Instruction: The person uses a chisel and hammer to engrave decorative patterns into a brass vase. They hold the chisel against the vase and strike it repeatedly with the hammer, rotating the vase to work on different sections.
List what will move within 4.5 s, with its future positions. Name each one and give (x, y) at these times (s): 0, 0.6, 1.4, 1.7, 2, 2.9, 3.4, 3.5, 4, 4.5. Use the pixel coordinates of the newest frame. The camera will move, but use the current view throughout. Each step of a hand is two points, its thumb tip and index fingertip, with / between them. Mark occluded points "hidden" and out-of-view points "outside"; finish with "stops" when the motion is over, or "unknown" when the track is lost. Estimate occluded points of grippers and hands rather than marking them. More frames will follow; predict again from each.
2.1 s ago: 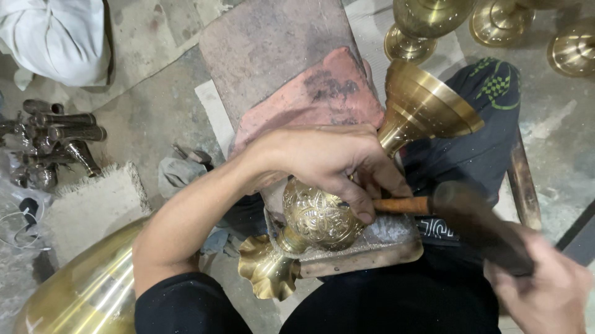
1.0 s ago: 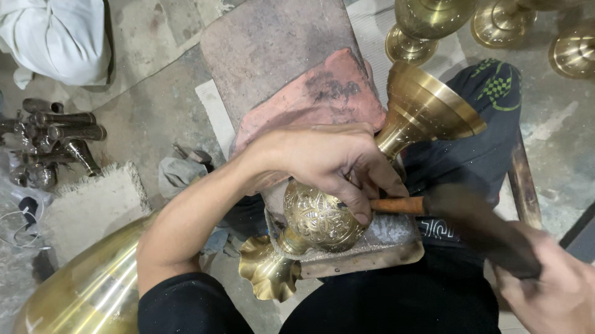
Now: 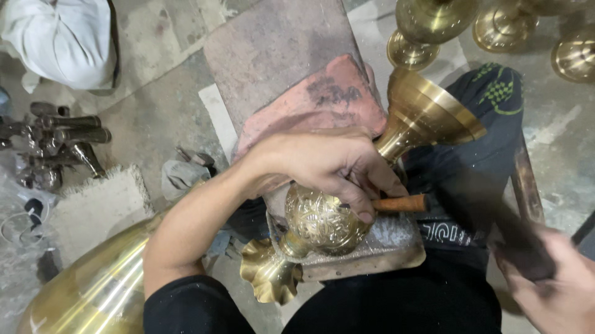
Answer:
orange-handled chisel: (394, 204) (395, 199) (335, 140) (327, 151) (327, 155) (334, 161) (352, 167) (356, 168) (220, 187) (243, 193)
dark wooden mallet stick: (507, 232) (557, 233) (547, 164) (485, 133) (472, 61) (451, 126) (478, 131) (490, 156) (452, 182) (451, 232)
left hand: (364, 221)/(405, 199) (373, 221)/(415, 197) (344, 163)/(352, 132) (342, 182)/(336, 148) (341, 183)/(337, 145) (348, 189)/(343, 160) (353, 195)/(361, 155) (357, 195)/(368, 156) (244, 199)/(233, 193) (255, 196)/(245, 186)
right hand: (506, 262)/(515, 236) (504, 252)/(513, 232) (506, 219)/(528, 185) (515, 170)/(511, 121) (500, 148)/(493, 98) (488, 158)/(486, 109) (488, 179)/(492, 130) (489, 189)/(495, 141) (448, 211)/(471, 178) (430, 65)/(439, 73)

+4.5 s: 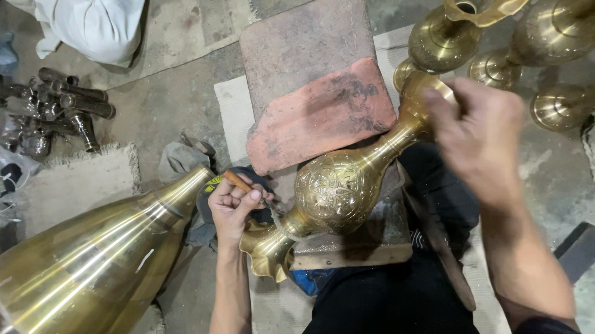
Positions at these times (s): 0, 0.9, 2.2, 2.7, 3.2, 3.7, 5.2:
orange-handled chisel: (244, 186) (259, 173) (384, 205) (385, 207) (385, 208) (386, 208) (386, 202)
dark wooden mallet stick: (439, 243) (439, 243) (427, 242) (430, 242) (427, 239) (447, 236) (454, 227)
left hand: (255, 191)/(247, 180) (276, 189)/(262, 186) (366, 225)/(399, 207) (366, 226)/(403, 207) (368, 228)/(404, 208) (366, 228)/(406, 207) (370, 222)/(404, 201)
right hand: (438, 89)/(441, 101) (459, 171)/(474, 162) (429, 265)/(439, 258) (435, 280)/(444, 261) (430, 262)/(438, 256) (436, 264)/(445, 255) (446, 252)/(455, 247)

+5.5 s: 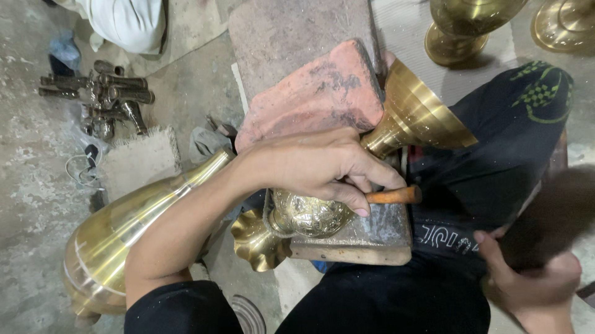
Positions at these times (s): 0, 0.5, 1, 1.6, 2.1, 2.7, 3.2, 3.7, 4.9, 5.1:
orange-handled chisel: (390, 197) (392, 192) (393, 189) (389, 184) (387, 178) (387, 176) (384, 173) (383, 170) (378, 165) (377, 164)
dark wooden mallet stick: (549, 223) (541, 214) (529, 211) (492, 201) (503, 187) (498, 184) (498, 180) (508, 172) (517, 163) (497, 169)
left hand: (366, 220)/(400, 196) (370, 215)/(402, 189) (372, 214)/(397, 189) (372, 209)/(405, 187) (370, 207)/(401, 171) (374, 203)/(401, 174) (371, 202)/(393, 172) (372, 198)/(397, 163) (369, 197)/(388, 157) (371, 195)/(389, 152)
right hand: (483, 241)/(502, 240) (501, 240)/(511, 228) (499, 242)/(505, 224) (505, 240)/(513, 227) (540, 223)/(511, 213) (518, 217)/(529, 208) (522, 230)/(530, 204) (519, 217)/(527, 204) (539, 221)/(550, 180) (535, 223)/(545, 186)

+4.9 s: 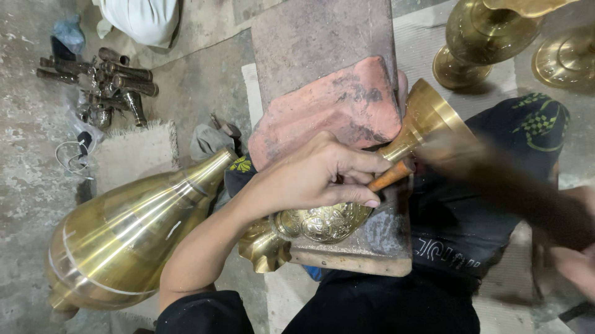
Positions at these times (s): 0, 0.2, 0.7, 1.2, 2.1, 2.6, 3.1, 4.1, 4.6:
dark wooden mallet stick: (509, 187) (491, 192) (502, 187) (514, 186) (531, 166) (500, 181) (511, 175) (512, 183) (573, 172)
left hand: (376, 208)/(397, 171) (378, 206)/(399, 167) (377, 203)/(398, 168) (375, 204)/(393, 168) (372, 201)/(386, 170) (371, 200)/(383, 167) (370, 203)/(383, 167) (375, 205)/(396, 166) (374, 210)/(400, 177)
right hand: (527, 244)/(539, 206) (523, 246)/(534, 212) (537, 234)/(535, 202) (544, 239)/(550, 202) (540, 227)/(545, 201) (543, 226)/(547, 201) (547, 221)/(549, 198) (535, 239)/(543, 207) (533, 231)/(543, 236)

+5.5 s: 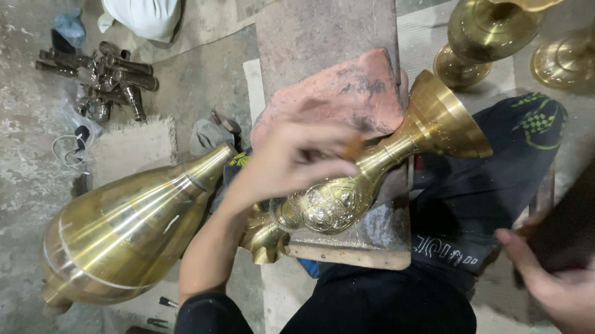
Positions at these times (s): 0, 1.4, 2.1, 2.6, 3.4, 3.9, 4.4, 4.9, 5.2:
orange-handled chisel: (351, 151) (370, 161) (370, 164) (371, 162) (372, 161) (369, 163) (367, 160) (366, 163) (368, 158)
dark wooden mallet stick: (567, 227) (569, 90) (569, 103) (511, 149) (541, 133) (576, 83) (562, 84) (549, 69) (526, 128)
left hand: (358, 176)/(363, 157) (366, 186)/(377, 140) (365, 190)/(377, 147) (365, 187)/(377, 145) (368, 186)/(380, 145) (364, 187)/(374, 147) (364, 185)/(378, 145) (363, 185)/(371, 144) (363, 185)/(377, 145)
right hand: (500, 240)/(521, 218) (547, 192)/(538, 157) (549, 186)/(540, 167) (550, 182)/(545, 169) (550, 184)/(545, 176) (547, 181)/(545, 175) (539, 165)/(540, 163) (528, 171)/(521, 162) (532, 173)/(527, 162)

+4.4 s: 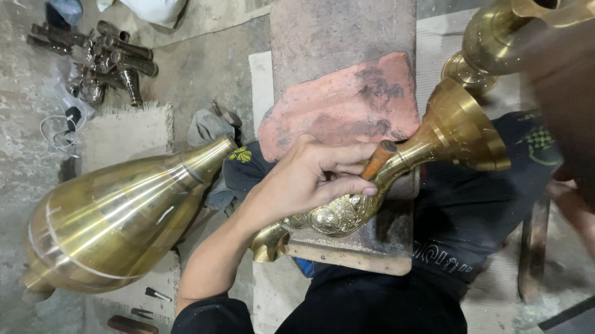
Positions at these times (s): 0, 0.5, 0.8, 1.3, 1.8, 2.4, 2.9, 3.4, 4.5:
orange-handled chisel: (376, 163) (375, 166) (376, 162) (373, 165) (372, 164) (371, 161) (369, 163) (367, 160) (400, 166)
dark wooden mallet stick: (562, 102) (555, 86) (527, 143) (491, 160) (491, 156) (519, 143) (495, 151) (494, 161) (572, 149)
left hand: (371, 189)/(387, 149) (370, 188)/(380, 148) (369, 188)/(387, 149) (369, 189)/(385, 146) (368, 188)/(382, 150) (368, 188)/(382, 150) (366, 190)/(379, 155) (364, 187)/(376, 152) (385, 189)/(421, 152)
right hand: (534, 179)/(535, 177) (527, 185)/(520, 175) (530, 187)/(525, 176) (533, 193)/(530, 179) (526, 193)/(526, 177) (521, 194)/(524, 175) (526, 198)/(531, 176) (520, 203)/(527, 179) (520, 215)/(539, 184)

